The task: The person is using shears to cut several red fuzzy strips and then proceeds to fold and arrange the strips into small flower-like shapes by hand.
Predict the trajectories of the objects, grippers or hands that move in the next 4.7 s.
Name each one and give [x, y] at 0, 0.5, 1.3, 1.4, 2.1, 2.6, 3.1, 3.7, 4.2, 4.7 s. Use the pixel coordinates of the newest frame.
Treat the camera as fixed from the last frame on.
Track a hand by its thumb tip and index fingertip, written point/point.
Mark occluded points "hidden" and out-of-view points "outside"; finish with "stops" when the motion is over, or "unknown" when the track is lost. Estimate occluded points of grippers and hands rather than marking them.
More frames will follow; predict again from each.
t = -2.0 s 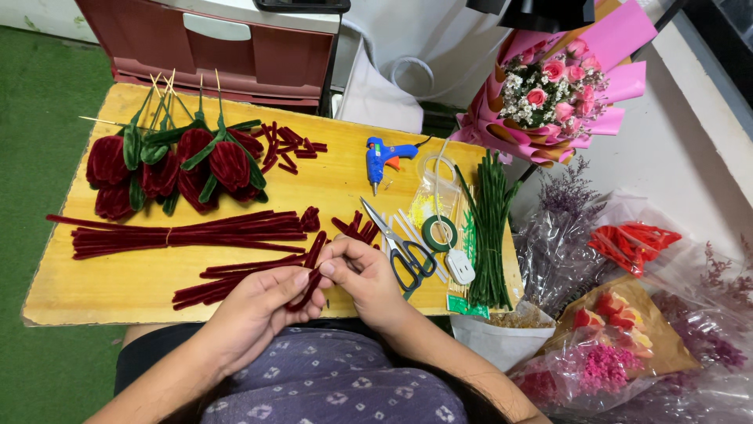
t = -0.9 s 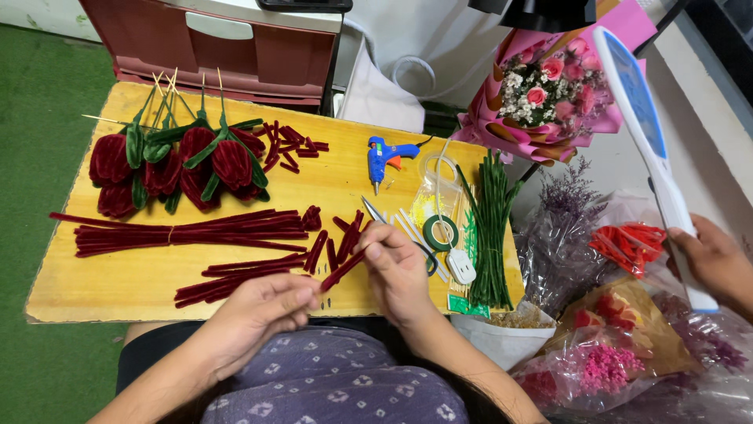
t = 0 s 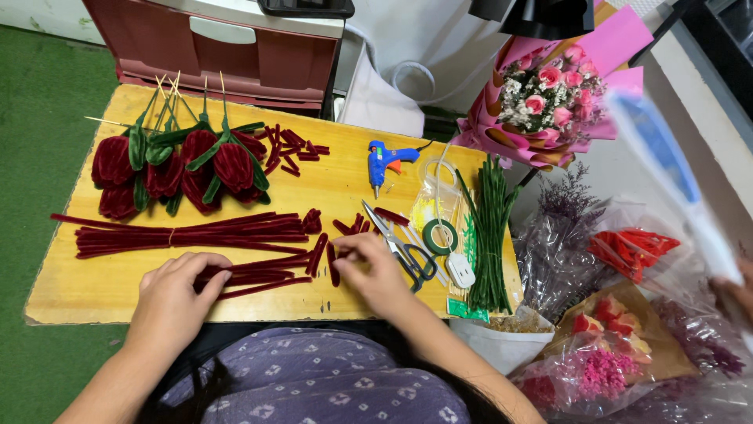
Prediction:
dark red fuzzy strip: [261, 265] [269, 260] [272, 271] [271, 273] [269, 284] [265, 346] [281, 333] [302, 313] [303, 300] [308, 290]
left hand: [227, 275]/[230, 270] [226, 264]/[237, 255] [234, 263]/[236, 249] [229, 260]/[233, 245] [217, 252]/[218, 235] [252, 286]/[255, 264] [291, 294]/[289, 276] unknown
right hand: [339, 263]/[332, 243] [320, 261]/[314, 254] [326, 283]/[320, 274] [326, 289]/[326, 279] [328, 263]/[327, 261] [302, 330]/[311, 321] [300, 297]/[298, 289] [313, 286]/[317, 284] [315, 277]/[318, 275] [322, 268]/[324, 267]

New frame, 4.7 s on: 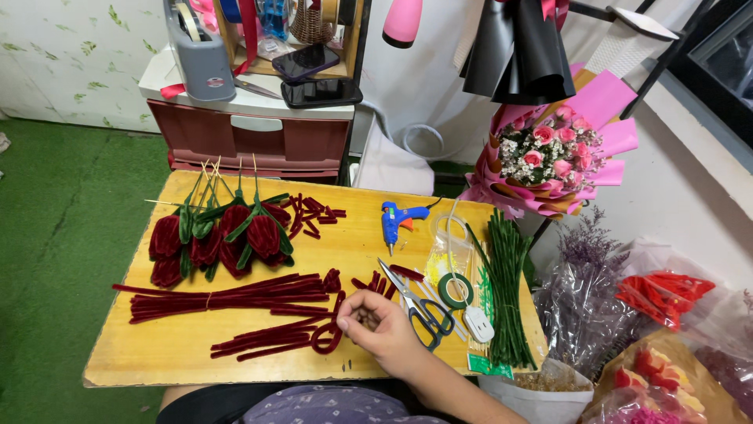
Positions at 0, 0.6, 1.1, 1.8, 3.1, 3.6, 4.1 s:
dark red fuzzy strip: [325, 344] [330, 360] [329, 360] [326, 361] [352, 337] [388, 292] hidden
left hand: [117, 229]/[154, 200] [333, 339]/[337, 334] [332, 337]/[335, 337] [332, 343]/[349, 355] [339, 361]/[350, 368] [268, 345]/[265, 325] [269, 325]/[271, 319]
right hand: [338, 323]/[340, 322] [341, 330]/[343, 324] [337, 328]/[339, 321] [345, 332]/[342, 332] [369, 316]/[366, 318] [394, 280]/[391, 274] [335, 321]/[330, 300]

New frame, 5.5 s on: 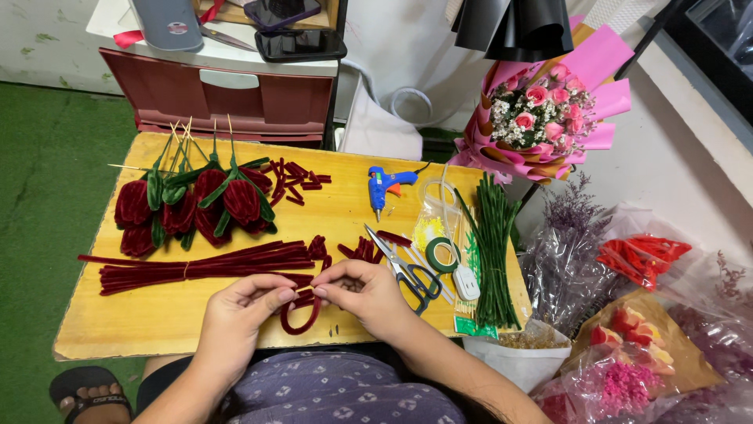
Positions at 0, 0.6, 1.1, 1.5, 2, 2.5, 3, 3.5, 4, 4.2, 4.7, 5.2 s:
dark red fuzzy strip: [298, 327] [296, 335] [310, 319] [319, 306] [340, 283] hidden hidden hidden hidden hidden hidden hidden
dark red fuzzy strip: hidden hidden [244, 299] [244, 299] [244, 299] [283, 286] [284, 266] [296, 278] [312, 307] [311, 310] [317, 311] [320, 306]
left hand: [290, 293]/[292, 283] [302, 294]/[294, 287] [312, 298]/[326, 294] [314, 312]/[328, 314] [314, 317]/[321, 300] [239, 303]/[242, 298] [260, 267]/[267, 260] [253, 276]/[257, 271] [302, 298]/[309, 292] [305, 301]/[313, 295] [312, 304]/[320, 301] [317, 312]/[324, 300]
right hand: [317, 292]/[316, 282] [309, 297]/[306, 290] [320, 284]/[318, 283] [330, 277]/[328, 274] [359, 257]/[359, 254] [331, 282]/[333, 275] [326, 286]/[325, 280] [338, 287]/[340, 277] [324, 287]/[323, 281] [321, 288]/[321, 281] [318, 287]/[316, 285] [326, 285]/[323, 285]

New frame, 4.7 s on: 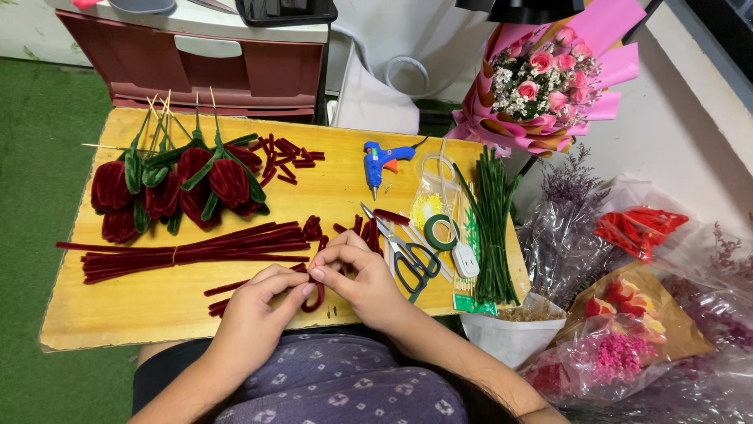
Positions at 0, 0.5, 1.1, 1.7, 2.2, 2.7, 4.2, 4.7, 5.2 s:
dark red fuzzy strip: [314, 302] [318, 296] [341, 284] [368, 245] hidden hidden hidden hidden hidden
dark red fuzzy strip: [226, 287] [226, 287] [226, 287] [226, 287] [265, 275] [289, 285] [281, 338] [287, 342] [297, 337]
left hand: [309, 288]/[317, 284] [314, 295]/[321, 283] [324, 304]/[330, 312] [245, 282]/[247, 273] [240, 284]/[240, 281] [261, 292]/[267, 285] [271, 278]/[266, 260] [286, 281]/[281, 261] [295, 286]/[303, 292]
right hand: [314, 270]/[312, 268] [323, 268]/[319, 268] [342, 258]/[341, 255] [369, 230]/[366, 224] [311, 269]/[306, 257] [327, 261]/[327, 251] [303, 284]/[302, 276] [295, 284]/[296, 278] [307, 270]/[305, 272]

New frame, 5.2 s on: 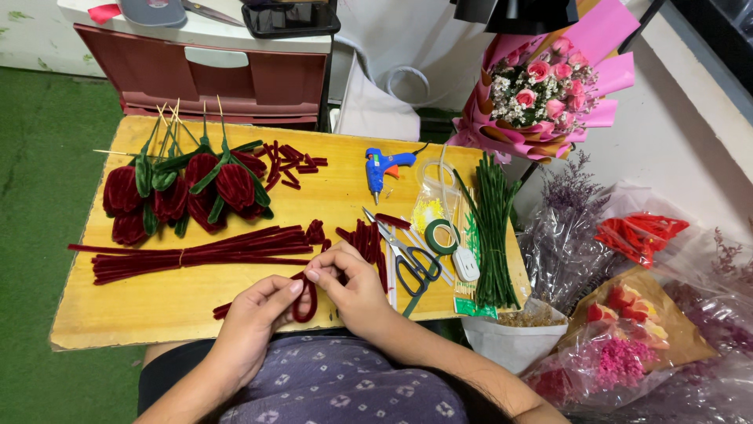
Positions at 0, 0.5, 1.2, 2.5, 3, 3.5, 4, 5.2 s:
dark red fuzzy strip: [305, 310] [298, 316] [320, 295] hidden hidden hidden hidden hidden
dark red fuzzy strip: hidden hidden hidden [286, 276] [279, 277] [277, 295] [288, 315] [313, 330]
left hand: [299, 287]/[306, 293] [301, 297]/[317, 297] [312, 321]/[319, 324] [245, 303]/[247, 288] [234, 285]/[233, 270] [231, 284]/[234, 274] [256, 289]/[257, 279] [310, 299]/[330, 297]
right hand: [310, 271]/[308, 273] [309, 282]/[306, 283] [332, 268]/[329, 271] [336, 274]/[338, 275] [328, 288]/[331, 289] [319, 308]/[325, 311] [324, 290]/[325, 282] [316, 287]/[316, 286]

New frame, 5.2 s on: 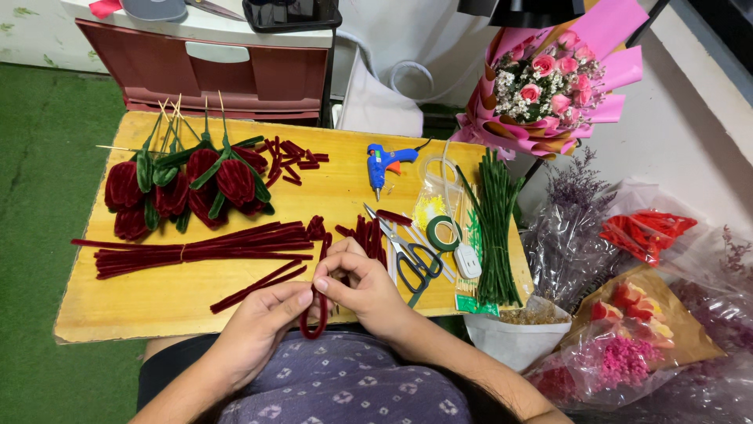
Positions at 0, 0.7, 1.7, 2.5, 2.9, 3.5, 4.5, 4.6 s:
dark red fuzzy strip: [313, 324] [333, 296] hidden hidden hidden hidden hidden hidden
dark red fuzzy strip: [259, 290] [259, 290] [279, 291] [290, 290] [274, 317] [299, 337] [308, 322] [314, 314]
left hand: [311, 293]/[330, 291] [326, 318]/[337, 322] [250, 307]/[250, 298] [249, 284]/[241, 268] [247, 283]/[247, 270] [299, 298]/[295, 278] [310, 302]/[325, 302] [310, 304]/[325, 306]
right hand: [316, 281]/[316, 280] [340, 269]/[341, 265] [324, 281]/[320, 261] [330, 295]/[326, 283] [314, 334]/[310, 325] [312, 294]/[309, 285] [324, 283]/[320, 282] [329, 278]/[325, 279]

